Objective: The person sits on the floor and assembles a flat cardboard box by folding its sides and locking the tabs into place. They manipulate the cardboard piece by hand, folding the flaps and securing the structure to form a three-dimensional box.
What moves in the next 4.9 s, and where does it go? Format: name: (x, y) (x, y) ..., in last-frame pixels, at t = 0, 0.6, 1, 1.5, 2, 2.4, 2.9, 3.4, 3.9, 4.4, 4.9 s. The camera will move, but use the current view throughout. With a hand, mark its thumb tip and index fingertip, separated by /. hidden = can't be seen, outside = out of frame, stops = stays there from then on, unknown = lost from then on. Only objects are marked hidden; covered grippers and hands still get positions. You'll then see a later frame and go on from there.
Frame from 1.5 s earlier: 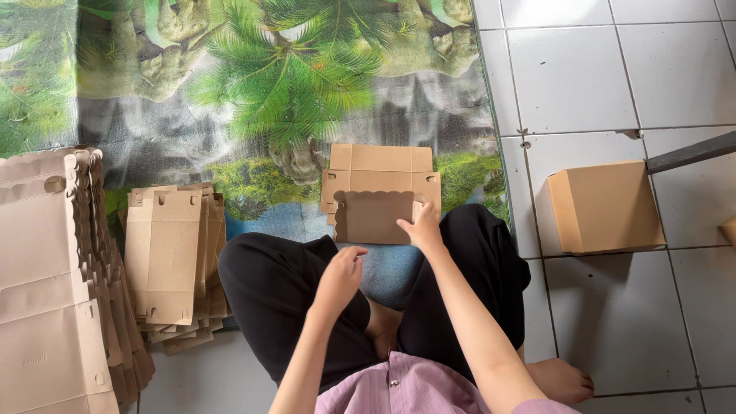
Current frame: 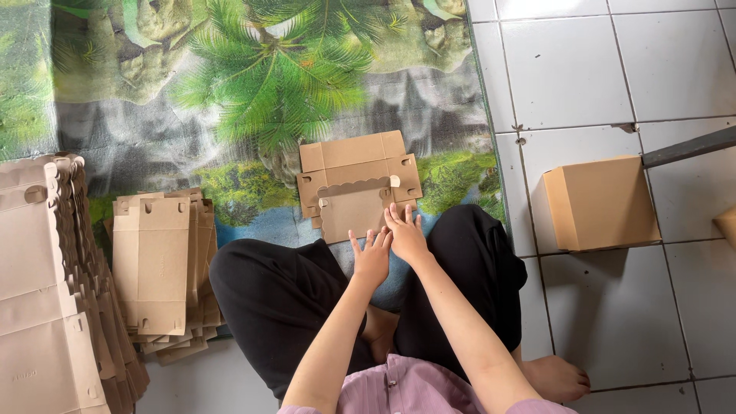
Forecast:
left hand: (378, 257)/(392, 233) (384, 254)/(393, 238) (383, 255)/(392, 238) (383, 256)/(391, 238) (386, 256)/(390, 238) (384, 257)/(392, 238) (387, 256)/(392, 240) (381, 262)/(390, 239) (362, 272)/(386, 241) (339, 259)/(319, 240) (350, 265)/(335, 235)
right hand: (400, 236)/(387, 211) (407, 247)/(392, 222) (406, 250)/(391, 227) (406, 252)/(390, 226) (404, 252)/(388, 223) (403, 246)/(388, 219) (392, 231)/(386, 203) (392, 234)/(387, 205) (400, 259)/(392, 232) stops

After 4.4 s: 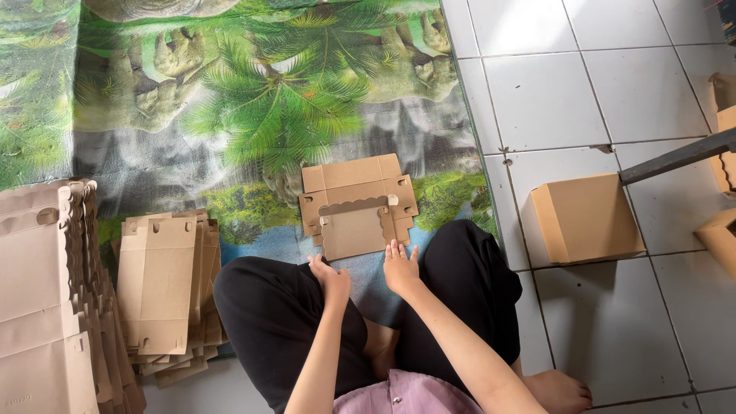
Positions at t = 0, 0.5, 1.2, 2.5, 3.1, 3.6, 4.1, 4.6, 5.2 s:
left hand: (339, 274)/(320, 256) (349, 279)/(335, 250) (357, 278)/(360, 265) (352, 294)/(355, 263) stops
right hand: (399, 273)/(390, 247) (401, 274)/(391, 246) (381, 275)/(349, 250) (367, 269)/(350, 247) (376, 286)/(357, 258) (369, 275)/(350, 253) (363, 258)/(346, 237) (362, 247)/(343, 222) (373, 276)/(349, 252)

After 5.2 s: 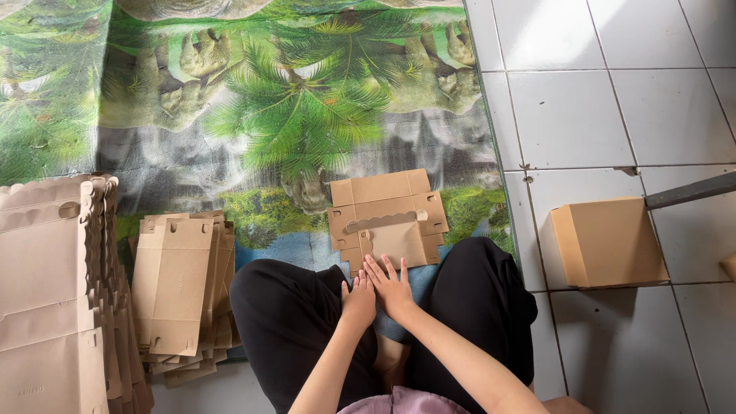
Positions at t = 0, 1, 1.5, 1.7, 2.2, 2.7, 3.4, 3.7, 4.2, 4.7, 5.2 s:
brown cardboard box blank with scalloped edge: (385, 220) (387, 219) (387, 221) (386, 221) (372, 224) stops
left hand: (366, 303)/(368, 277) (366, 299)/(367, 276) (363, 300)/(367, 277) (363, 301)/(367, 277) (364, 292)/(362, 263) (359, 290)/(363, 262) (377, 290)/(363, 262) stops
right hand: (388, 289)/(365, 264) (373, 272)/(361, 246) (414, 266)/(397, 238) (426, 265)/(438, 233) (407, 283)/(400, 247) (403, 275)/(395, 241) (403, 286)/(396, 250) (399, 285)/(395, 262) (406, 246)/(421, 229) (407, 250)/(416, 219) (408, 257)/(393, 229)

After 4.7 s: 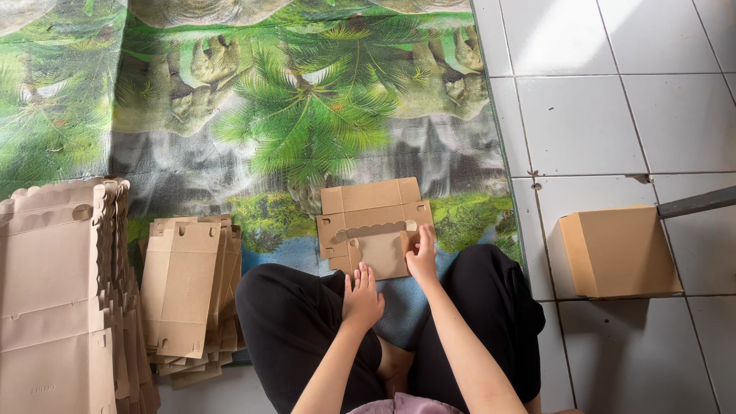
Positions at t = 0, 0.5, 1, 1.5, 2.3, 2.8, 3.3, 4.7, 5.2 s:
left hand: (382, 296)/(370, 269) (381, 297)/(370, 269) (380, 297)/(370, 269) (380, 298)/(370, 268) (380, 300)/(371, 267) (381, 303)/(370, 268) (382, 308)/(376, 275) (381, 304)/(376, 281) (384, 304)/(393, 282)
right hand: (412, 256)/(421, 225) (413, 263)/(399, 235) (410, 262)/(397, 228) (410, 262)/(399, 230) (406, 259)/(397, 226) (411, 269)/(399, 235) (379, 271)/(370, 252) (367, 259)/(351, 238) (382, 253)/(360, 227)

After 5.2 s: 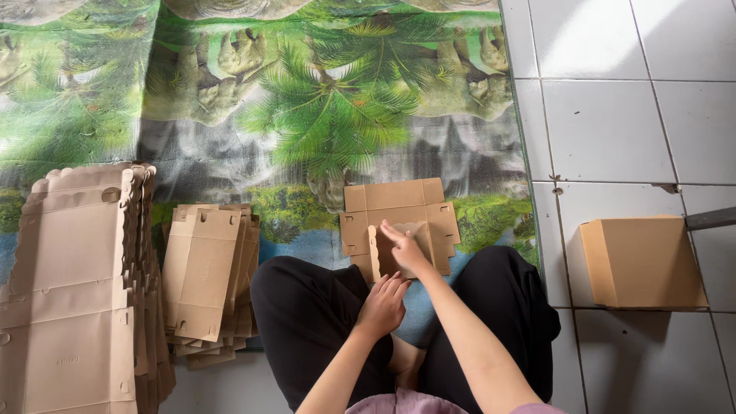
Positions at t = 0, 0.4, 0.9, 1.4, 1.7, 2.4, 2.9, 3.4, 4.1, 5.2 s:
left hand: (400, 303)/(410, 281) (389, 299)/(380, 273) (391, 301)/(382, 270) (381, 272)/(381, 258) (371, 273)/(378, 248) (350, 273)/(359, 244) (380, 291)/(387, 265) (383, 293)/(385, 269) (379, 281)/(384, 269) (378, 293)/(387, 264)
right hand: (399, 252)/(378, 225) (441, 242)/(437, 226) (433, 248)/(422, 219) (432, 262)/(425, 232) (433, 263)/(426, 231) (428, 261)/(425, 231) (422, 264)/(424, 233) (380, 261)/(368, 236) (445, 254)/(437, 227) (447, 258)/(449, 227)

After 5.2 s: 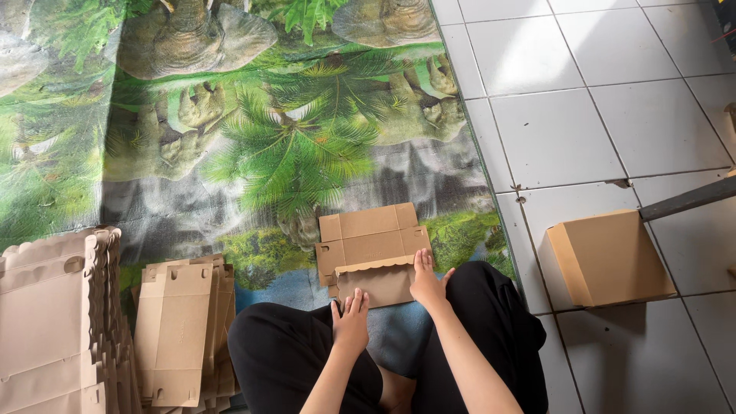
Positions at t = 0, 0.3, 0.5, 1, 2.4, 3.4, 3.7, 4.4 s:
brown cardboard box blank with scalloped edge: (374, 254) (373, 256) (373, 258) (376, 266) (377, 250) (375, 243) (374, 241) (371, 238)
left hand: (359, 327)/(365, 295) (362, 328)/(365, 295) (362, 329)/(366, 296) (322, 321)/(318, 300) (340, 300)/(324, 297) (354, 310)/(345, 293) (389, 336)/(382, 306) (382, 334)/(394, 302)
right hand: (422, 281)/(419, 250) (409, 301)/(421, 270) (400, 300)/(421, 283) (411, 295)/(411, 279) (435, 287)/(434, 258) (423, 290)/(420, 270) (418, 313)/(409, 280) (417, 319)/(409, 286)

